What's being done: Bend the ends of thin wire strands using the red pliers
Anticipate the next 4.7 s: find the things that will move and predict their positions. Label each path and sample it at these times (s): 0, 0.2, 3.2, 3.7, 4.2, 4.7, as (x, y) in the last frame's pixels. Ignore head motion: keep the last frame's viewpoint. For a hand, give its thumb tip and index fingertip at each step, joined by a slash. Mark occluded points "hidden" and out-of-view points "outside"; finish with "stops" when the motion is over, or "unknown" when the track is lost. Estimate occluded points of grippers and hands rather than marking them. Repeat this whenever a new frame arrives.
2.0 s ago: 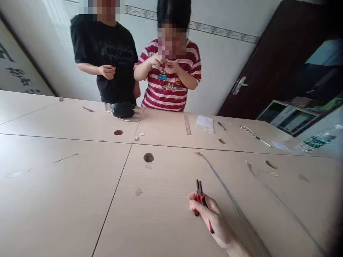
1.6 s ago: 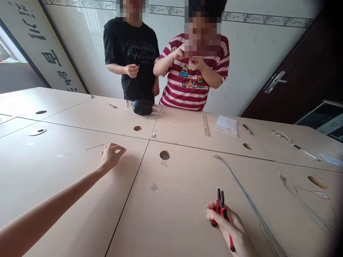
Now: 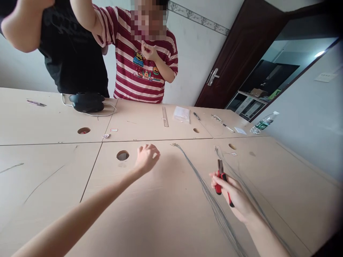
red-handled pliers: (222, 177) (208, 154) (186, 140) (185, 141) (204, 142) (243, 143)
left hand: (158, 154)/(158, 156) (181, 164)/(180, 155) (179, 142)/(178, 139) (180, 142)/(178, 140) (180, 144)/(178, 140) (191, 163)/(192, 154)
right hand: (213, 174)/(214, 179) (199, 156)/(203, 160) (180, 143)/(180, 142) (179, 143)/(179, 142) unknown

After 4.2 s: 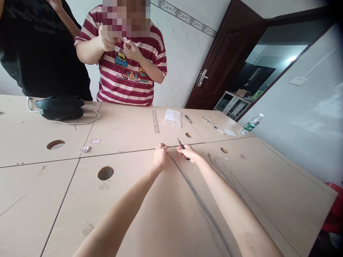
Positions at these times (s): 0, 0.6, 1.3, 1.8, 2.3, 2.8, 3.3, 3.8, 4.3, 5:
red-handled pliers: (198, 152) (239, 156) (209, 165) (152, 182) (125, 184) (120, 185) (118, 193) (116, 202) stops
left hand: (172, 154)/(170, 149) (185, 175)/(185, 164) (185, 175)/(184, 162) (107, 157)/(127, 151) (100, 189)/(109, 195) (89, 194)/(94, 202) (84, 205)/(80, 225) (88, 204)/(102, 213) (89, 213)/(92, 217) (84, 201)/(94, 211)

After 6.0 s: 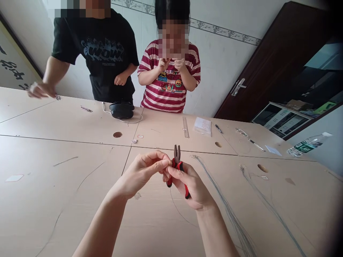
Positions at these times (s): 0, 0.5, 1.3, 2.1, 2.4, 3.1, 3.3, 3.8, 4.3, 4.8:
red-handled pliers: (177, 166) (183, 162) (182, 162) (185, 161) (181, 162) (175, 165) (176, 166) (184, 164) (188, 163) (189, 166)
thin wire strand: (179, 211) (182, 206) (180, 204) (181, 209) (180, 208) (179, 213) (179, 213) (182, 212) (184, 209) (184, 209)
left hand: (170, 161)/(170, 169) (169, 159)/(172, 163) (166, 157)/(165, 164) (168, 160)/(166, 170) (168, 161)/(167, 169) (169, 164)/(171, 172) (169, 166)/(169, 174) (175, 166)/(176, 169) (174, 164)/(173, 169) (173, 163)/(172, 170)
right hand: (168, 167)/(170, 176) (173, 160)/(174, 170) (171, 161)/(172, 168) (175, 161)/(177, 168) (171, 163)/(173, 167) (172, 168)/(175, 172) (171, 168)/(174, 173) (176, 164)/(178, 169) (177, 164)/(179, 169) (180, 167)/(180, 171)

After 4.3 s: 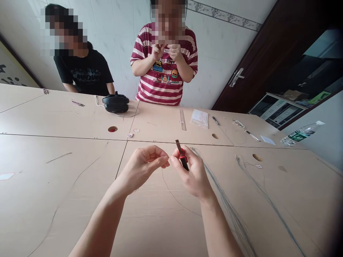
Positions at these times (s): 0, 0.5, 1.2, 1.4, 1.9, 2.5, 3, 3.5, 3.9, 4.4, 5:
red-handled pliers: (182, 156) (183, 159) (185, 160) (185, 159) (186, 161) (186, 161) (185, 160) (187, 159) (191, 158) stops
left hand: (168, 157)/(168, 162) (167, 156)/(167, 163) (169, 158)/(170, 167) (170, 159)/(169, 167) (171, 159)/(170, 169) (172, 159)/(170, 170) (170, 158)/(169, 168) (172, 158)/(171, 165) (171, 157)/(169, 165) (173, 159)/(172, 168) (173, 160)/(173, 168)
right hand: (171, 157)/(174, 162) (174, 160)/(174, 164) (174, 160)/(174, 165) (175, 161)/(175, 165) (175, 162)/(177, 168) (174, 163)/(175, 168) (175, 161)/(177, 169) (176, 159)/(177, 167) stops

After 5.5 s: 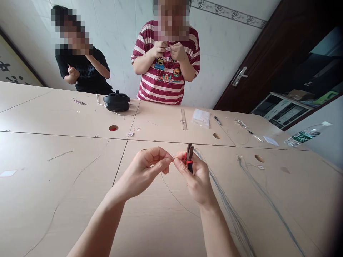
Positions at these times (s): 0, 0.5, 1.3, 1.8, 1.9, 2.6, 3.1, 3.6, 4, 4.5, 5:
red-handled pliers: (189, 161) (187, 163) (188, 163) (189, 161) (188, 161) (192, 161) (188, 163) (188, 165) (186, 165) (186, 165) (183, 169)
left hand: (171, 158)/(171, 166) (168, 156)/(168, 163) (169, 159)/(168, 167) (170, 164)/(171, 158) (172, 164)/(172, 159) (167, 159)/(167, 166) (169, 159)/(168, 167) (166, 164)/(171, 164) (168, 165)/(171, 172) (167, 163)/(168, 172) (167, 164)/(167, 172)
right hand: (176, 159)/(178, 167) (176, 160)/(180, 167) (177, 160)/(179, 167) (177, 159)/(179, 169) (177, 160)/(179, 168) (177, 161)/(179, 164) (175, 162)/(176, 171) (176, 164)/(179, 174) (174, 166)/(179, 174) (175, 164)/(179, 173) (177, 168)/(178, 172)

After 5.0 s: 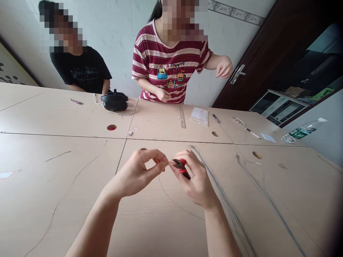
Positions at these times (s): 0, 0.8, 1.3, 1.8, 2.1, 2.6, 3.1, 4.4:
red-handled pliers: (181, 166) (186, 164) (185, 165) (182, 165) (179, 158) (174, 151) (177, 153) (177, 156)
thin wire strand: (175, 203) (179, 204) (178, 204) (178, 204) (176, 201) (174, 193) (175, 194) (173, 196)
left hand: (165, 162)/(166, 170) (166, 164)/(169, 166) (162, 164)/(166, 168) (163, 163)/(166, 167) (161, 158)/(163, 164) (158, 153)/(160, 156) (158, 153)/(162, 158) (157, 153)/(160, 163)
right hand: (176, 166)/(176, 170) (175, 161)/(179, 170) (176, 164)/(178, 168) (173, 163)/(176, 168) (169, 157)/(171, 162) (165, 151)/(168, 157) (166, 152)/(169, 159) (165, 155)/(169, 161)

